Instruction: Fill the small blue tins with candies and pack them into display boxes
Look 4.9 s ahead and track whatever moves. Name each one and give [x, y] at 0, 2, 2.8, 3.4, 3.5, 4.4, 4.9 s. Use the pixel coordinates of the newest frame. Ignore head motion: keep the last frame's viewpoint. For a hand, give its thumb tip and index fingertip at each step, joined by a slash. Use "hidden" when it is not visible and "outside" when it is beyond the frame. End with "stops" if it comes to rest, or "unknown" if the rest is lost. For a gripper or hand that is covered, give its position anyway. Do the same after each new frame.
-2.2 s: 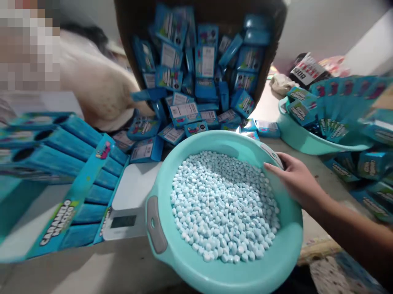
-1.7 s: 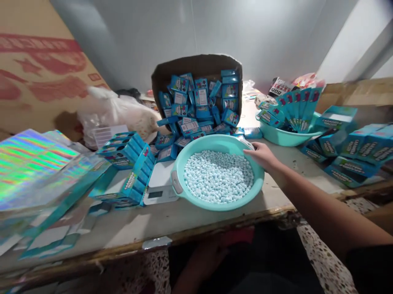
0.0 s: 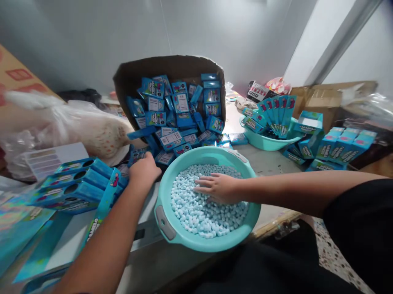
small blue candy tin: [139, 156] [179, 164] [195, 178] stops
handful of light blue candies: hidden [198, 193] [218, 158] [211, 148] [209, 148] [203, 161] [203, 162]
left hand: [158, 169]/[148, 158] [188, 167]/[180, 157] [195, 184]/[198, 170] [198, 187]/[194, 173] [198, 187]/[196, 173] [196, 185]/[194, 175] [196, 185]/[193, 172]
right hand: [206, 202]/[194, 191] [191, 179]/[183, 196] [213, 146]/[208, 148] [207, 137]/[201, 138] [208, 137]/[201, 139] [202, 138]/[198, 154] [200, 141]/[202, 154]

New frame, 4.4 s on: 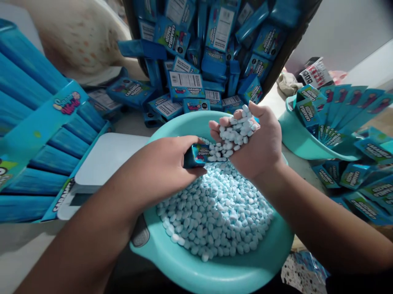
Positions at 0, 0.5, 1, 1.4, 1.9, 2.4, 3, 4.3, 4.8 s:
small blue candy tin: [201, 154] [201, 153] [201, 153] [202, 154] [204, 154] [202, 150] [204, 152] [198, 139] [200, 145]
handful of light blue candies: [235, 135] [234, 137] [232, 138] [224, 144] [224, 152] hidden hidden hidden hidden
handful of light blue candies: hidden hidden hidden hidden hidden hidden hidden [208, 194] [242, 140]
left hand: [204, 167]/[205, 149] [203, 166]/[204, 145] [205, 167]/[205, 146] [204, 168]/[207, 151] [205, 168]/[205, 152] [204, 163]/[202, 149] [205, 164]/[204, 151] [197, 151]/[190, 132] [198, 159]/[196, 138]
right hand: [260, 88]/[231, 119] [252, 95]/[239, 122] [255, 88]/[225, 123] [250, 85]/[208, 119] [242, 84]/[201, 113] [217, 149]/[220, 148] [222, 145]/[219, 150] [205, 224]/[201, 189] [215, 141]/[220, 142]

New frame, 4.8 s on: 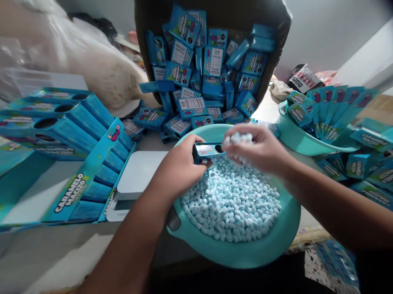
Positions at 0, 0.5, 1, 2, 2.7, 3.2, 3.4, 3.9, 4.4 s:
small blue candy tin: [209, 152] [214, 157] [213, 157] [209, 154] [209, 153] [208, 153] [209, 152] [210, 152] [158, 114]
handful of light blue candies: [238, 143] [240, 124] [233, 135] hidden hidden hidden hidden hidden hidden
left hand: [208, 163]/[205, 147] [216, 168]/[212, 155] [213, 169]/[211, 153] [213, 163]/[206, 150] [212, 165]/[205, 149] [211, 163]/[204, 148] [211, 163]/[204, 149] [214, 162]/[206, 149] [172, 128]/[147, 112]
right hand: [219, 146]/[223, 146] [241, 104]/[234, 111] [239, 110]/[221, 113] [225, 126]/[216, 153] [219, 149]/[217, 149] [217, 153]/[215, 150] [217, 148]/[217, 150] [215, 151]/[225, 145] [205, 110]/[212, 112]

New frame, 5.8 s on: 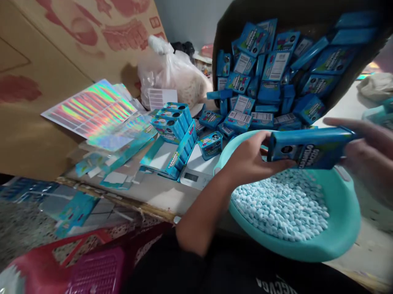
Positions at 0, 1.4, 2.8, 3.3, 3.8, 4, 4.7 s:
small blue candy tin: [309, 148] [245, 141] [246, 149] [252, 147] [252, 150] [250, 146] [245, 138]
handful of light blue candies: hidden hidden hidden hidden [253, 180] [256, 171] [288, 148]
left hand: [296, 166]/[284, 145] [252, 145]/[239, 128] [257, 160]/[250, 142] [253, 157]/[253, 142] [252, 158]/[255, 144] [252, 153]/[252, 138] [260, 149]/[254, 136]
right hand: [337, 145]/[316, 131] [245, 206]/[235, 181] [269, 157]/[262, 157] unknown

